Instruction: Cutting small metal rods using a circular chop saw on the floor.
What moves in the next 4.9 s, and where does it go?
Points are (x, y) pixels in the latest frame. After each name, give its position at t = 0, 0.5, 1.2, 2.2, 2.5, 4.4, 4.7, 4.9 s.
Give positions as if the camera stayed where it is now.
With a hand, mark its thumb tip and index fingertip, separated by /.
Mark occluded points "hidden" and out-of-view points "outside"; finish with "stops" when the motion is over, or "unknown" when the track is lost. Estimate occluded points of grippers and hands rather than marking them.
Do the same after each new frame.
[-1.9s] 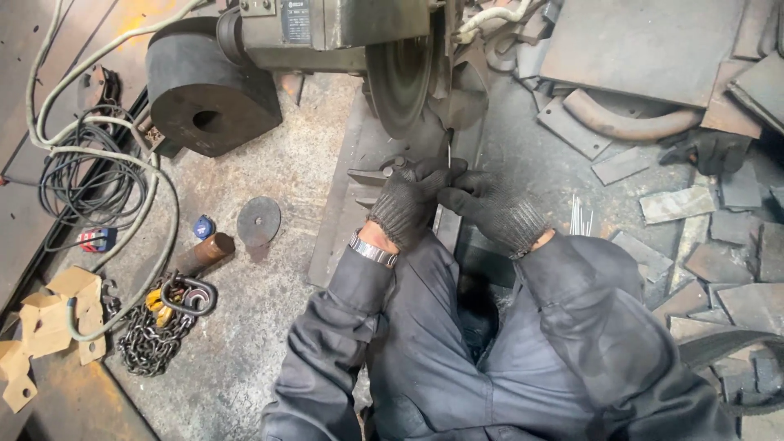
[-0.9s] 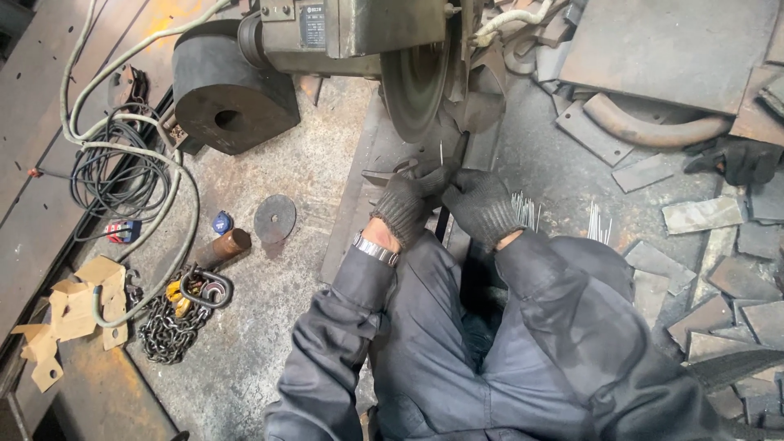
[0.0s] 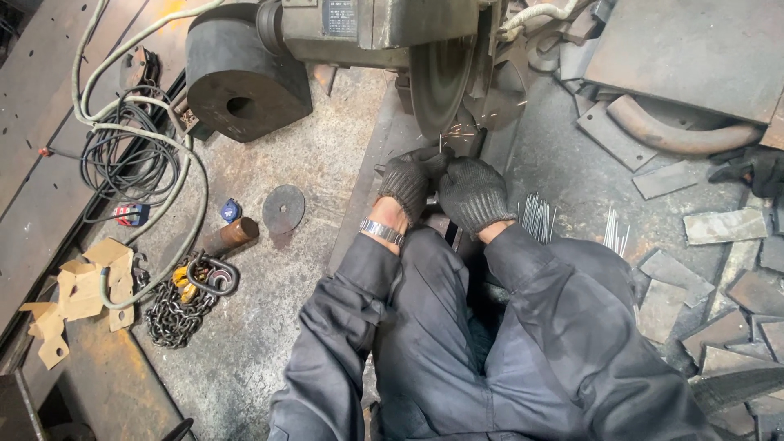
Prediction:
thin silver metal rod: (441, 146) (436, 141) (438, 139) (482, 187) hidden hidden hidden hidden
left hand: (452, 156)/(445, 148) (450, 152)/(436, 146) (457, 151)/(444, 145) (484, 203)/(471, 183) (526, 241)/(525, 220) unknown
right hand: (445, 174)/(451, 180) (440, 172)/(452, 178) (443, 163)/(451, 159) (471, 225)/(463, 227) (570, 238)/(565, 234) (636, 243)/(648, 230) (632, 250)/(642, 235) (627, 248)/(630, 236)

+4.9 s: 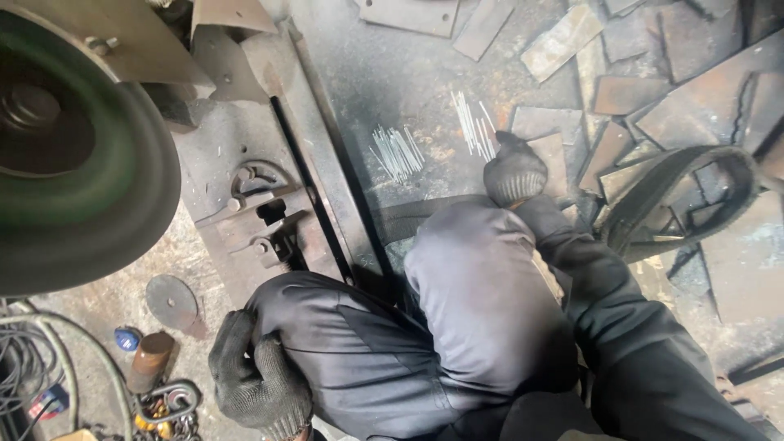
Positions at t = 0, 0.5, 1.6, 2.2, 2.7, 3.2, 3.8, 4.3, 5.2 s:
thin silver metal rod: hidden hidden (244, 381) (218, 277) (221, 224) (216, 238) (206, 241) (220, 220) (197, 239)
right hand: (501, 163)/(498, 140) (510, 174)/(504, 151) (309, 395)/(304, 359) (263, 304)/(287, 299) (265, 251)/(276, 240) (273, 252)/(282, 244) (256, 259)/(274, 251) (276, 242)/(257, 222) (246, 253)/(260, 245)

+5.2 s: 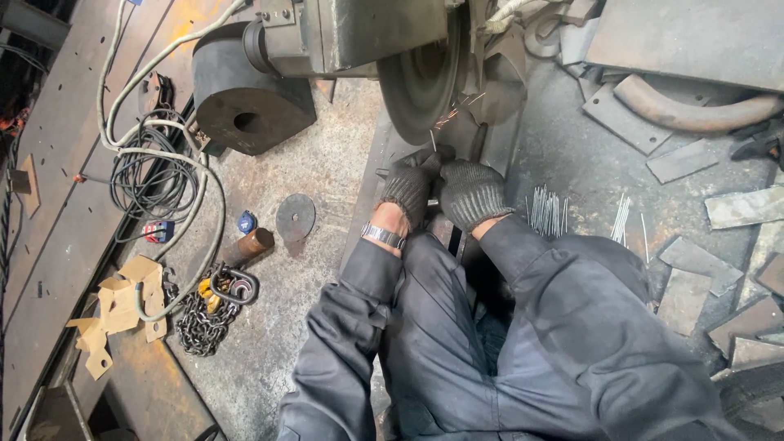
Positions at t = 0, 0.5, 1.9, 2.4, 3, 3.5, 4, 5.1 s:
left hand: (447, 154)/(446, 154) (440, 161)/(435, 153) (438, 161)/(434, 155) (437, 158)/(436, 152) (436, 160)/(430, 154) (431, 167)/(423, 160) (435, 158)/(440, 157) (436, 155)/(435, 152)
right hand: (444, 174)/(451, 177) (438, 181)/(442, 175) (441, 184)/(440, 174) (433, 187)/(436, 182) (440, 180)/(439, 176) (430, 196)/(435, 197) (430, 181)/(432, 184) (427, 177)/(432, 181)

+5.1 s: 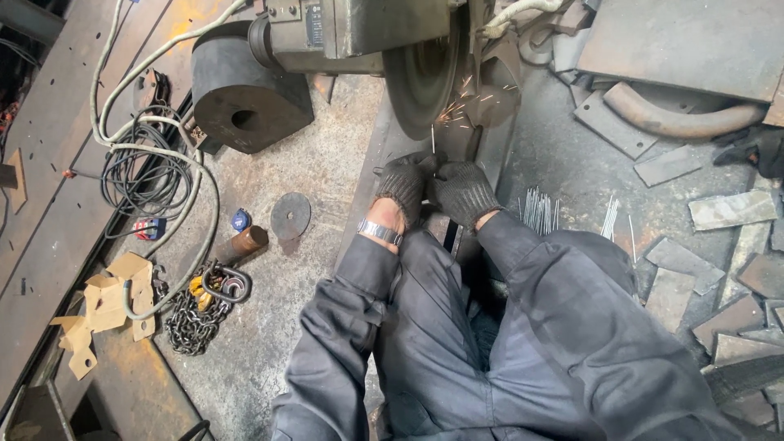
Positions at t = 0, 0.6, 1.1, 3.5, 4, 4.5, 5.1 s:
thin silver metal rod: (432, 141) (428, 145) (425, 146) (578, 204) stops
thin silver metal rod: (632, 238) (632, 238) (632, 238) (632, 238) (678, 122) (474, 212) (460, 240)
right hand: (427, 179)/(432, 184) (430, 181)/(438, 185) (429, 199)/(427, 190) (645, 188)/(659, 173) (661, 156)/(676, 121) (488, 237)/(524, 190) (482, 258)/(483, 269)

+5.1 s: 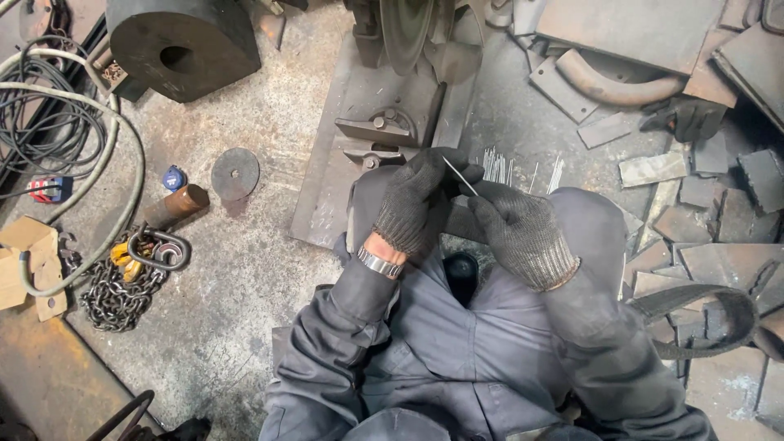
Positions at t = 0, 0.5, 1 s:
thin silver metal rod: (461, 176) (455, 194) (433, 118)
left hand: (436, 154)/(459, 155) (434, 148)/(452, 167) (442, 136)/(450, 130)
right hand: (475, 200)/(474, 213) (461, 219)/(474, 247) (436, 156)/(433, 172)

